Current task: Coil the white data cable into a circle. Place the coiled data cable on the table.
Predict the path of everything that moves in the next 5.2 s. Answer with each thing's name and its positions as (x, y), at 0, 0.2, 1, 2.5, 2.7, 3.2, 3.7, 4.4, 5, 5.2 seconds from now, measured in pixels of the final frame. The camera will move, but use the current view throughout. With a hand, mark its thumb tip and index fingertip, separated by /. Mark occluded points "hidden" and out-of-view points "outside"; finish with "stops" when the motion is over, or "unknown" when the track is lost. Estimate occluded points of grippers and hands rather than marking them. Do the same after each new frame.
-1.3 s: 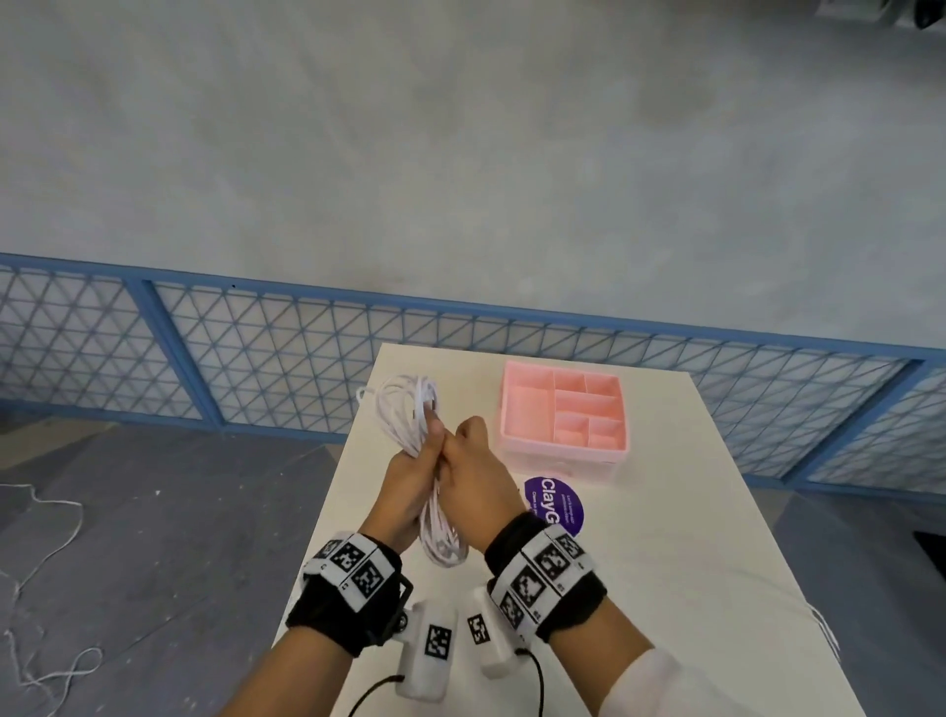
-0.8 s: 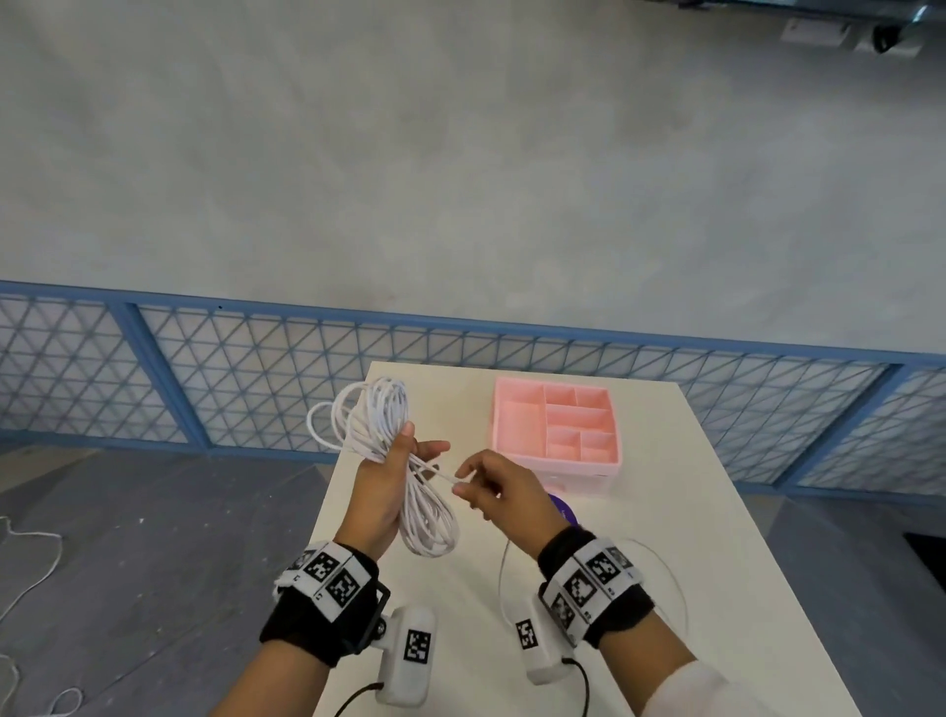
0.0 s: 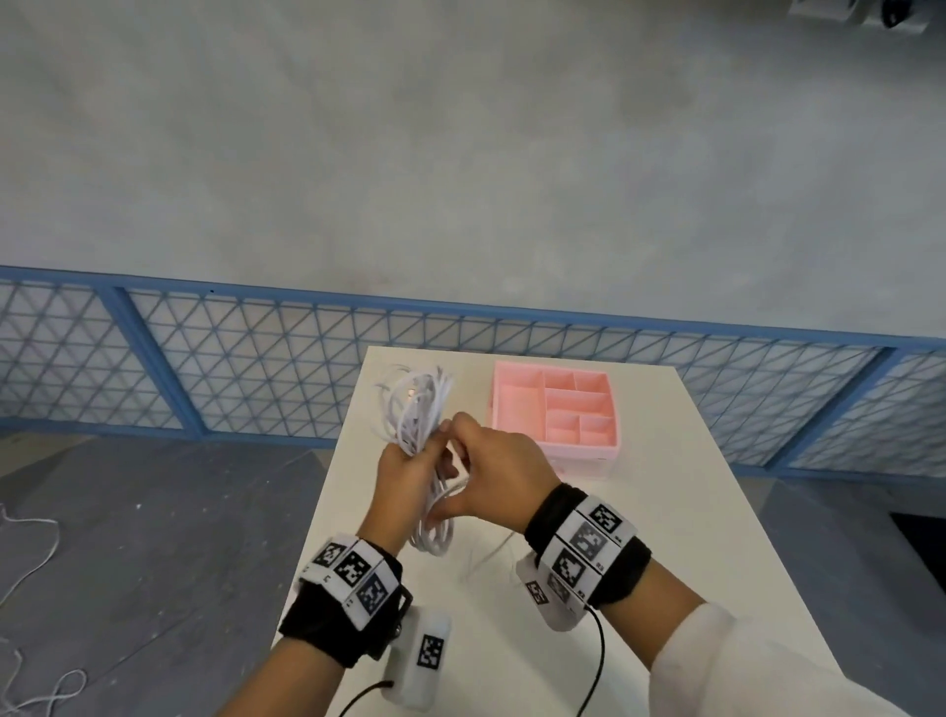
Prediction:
white data cable: (424, 455) (439, 476) (383, 473) (466, 462) (554, 495) (591, 518) (588, 492) (608, 457) (620, 464) (617, 485)
left hand: (444, 425)/(454, 450) (462, 443)/(465, 473) (422, 456)/(421, 454) (493, 433)/(491, 446) (560, 461)/(574, 463) (621, 502)/(636, 508) (605, 477)/(633, 494) (550, 470)/(550, 474) (589, 499)/(592, 513) (607, 512)/(617, 514)
right hand: (429, 519)/(458, 452) (431, 536)/(470, 456) (515, 417)/(529, 433) (538, 558)/(526, 562) (578, 531)/(571, 534) (645, 557)/(624, 518) (611, 518)/(607, 492) (623, 483)/(620, 462) (631, 485)/(629, 478) (621, 499)/(624, 497)

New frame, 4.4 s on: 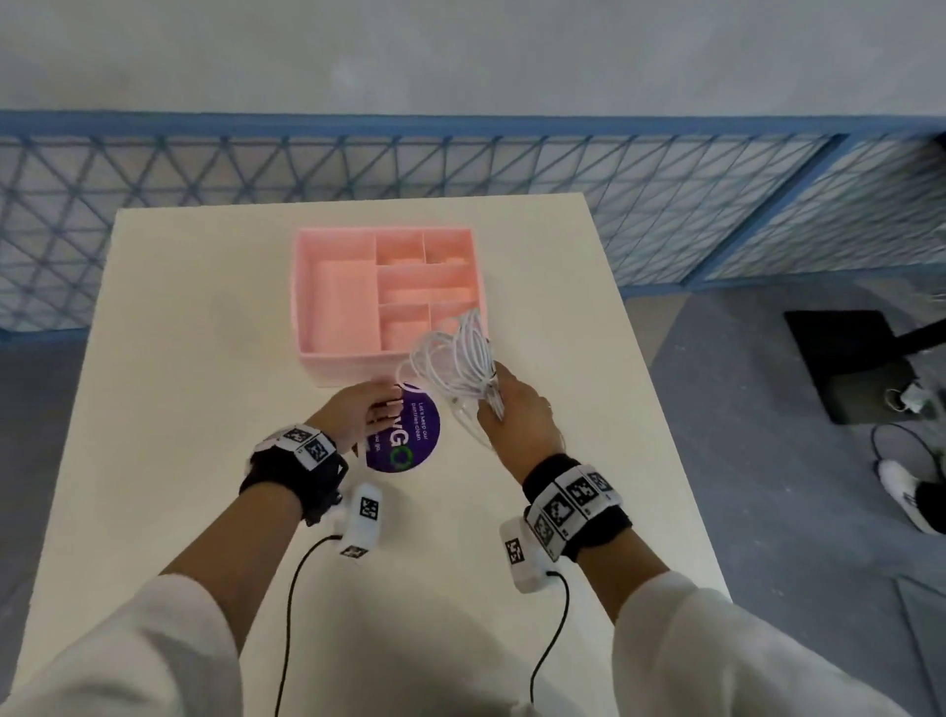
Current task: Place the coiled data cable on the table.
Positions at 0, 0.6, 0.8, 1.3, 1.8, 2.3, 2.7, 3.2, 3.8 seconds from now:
white data cable: (463, 370) (483, 373) (482, 397) (469, 409) (461, 365) (366, 416) (394, 393) (392, 385) (410, 393)
clear plastic drawer: (377, 374) (377, 374) (377, 374) (377, 374) (377, 374) (397, 424) (400, 418) stops
left hand: (396, 385)/(401, 385) (449, 415)/(456, 430) (469, 433)/(484, 430) (471, 445)/(464, 438) (409, 375)/(421, 376) (414, 451)/(428, 456) (421, 452)/(426, 450) (412, 444)/(425, 444) (409, 443)/(424, 444)
right hand: (481, 407)/(480, 373) (495, 402)/(494, 391) (482, 423)/(488, 417) (466, 438)/(463, 413) (474, 387)/(484, 353) (393, 422)/(367, 392) (421, 395)/(429, 369) (393, 401)/(422, 366) (471, 426)/(468, 428)

